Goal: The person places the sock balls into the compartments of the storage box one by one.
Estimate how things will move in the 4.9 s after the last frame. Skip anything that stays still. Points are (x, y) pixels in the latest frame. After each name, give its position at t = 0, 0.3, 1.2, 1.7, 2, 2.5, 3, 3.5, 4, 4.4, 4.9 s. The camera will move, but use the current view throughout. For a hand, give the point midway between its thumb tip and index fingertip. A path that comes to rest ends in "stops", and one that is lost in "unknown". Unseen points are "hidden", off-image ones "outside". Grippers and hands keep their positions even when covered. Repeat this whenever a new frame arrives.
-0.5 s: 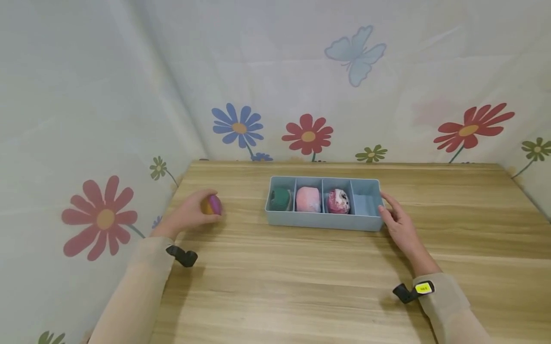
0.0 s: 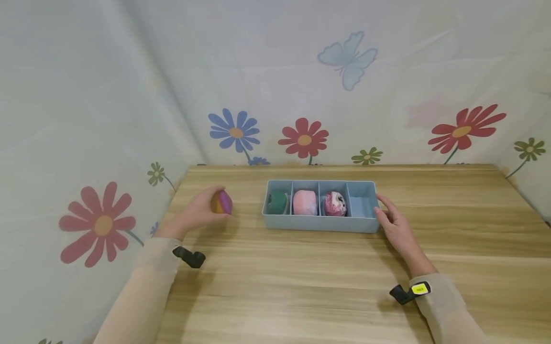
purple and orange sock ball: (222, 203) (230, 199) (251, 192) (266, 191) (280, 191) (301, 193) (325, 195) (351, 197) (366, 199) (368, 200) (367, 205)
left hand: (223, 201) (231, 197) (254, 190) (269, 189) (283, 190) (305, 192) (328, 193) (353, 196) (366, 199) stops

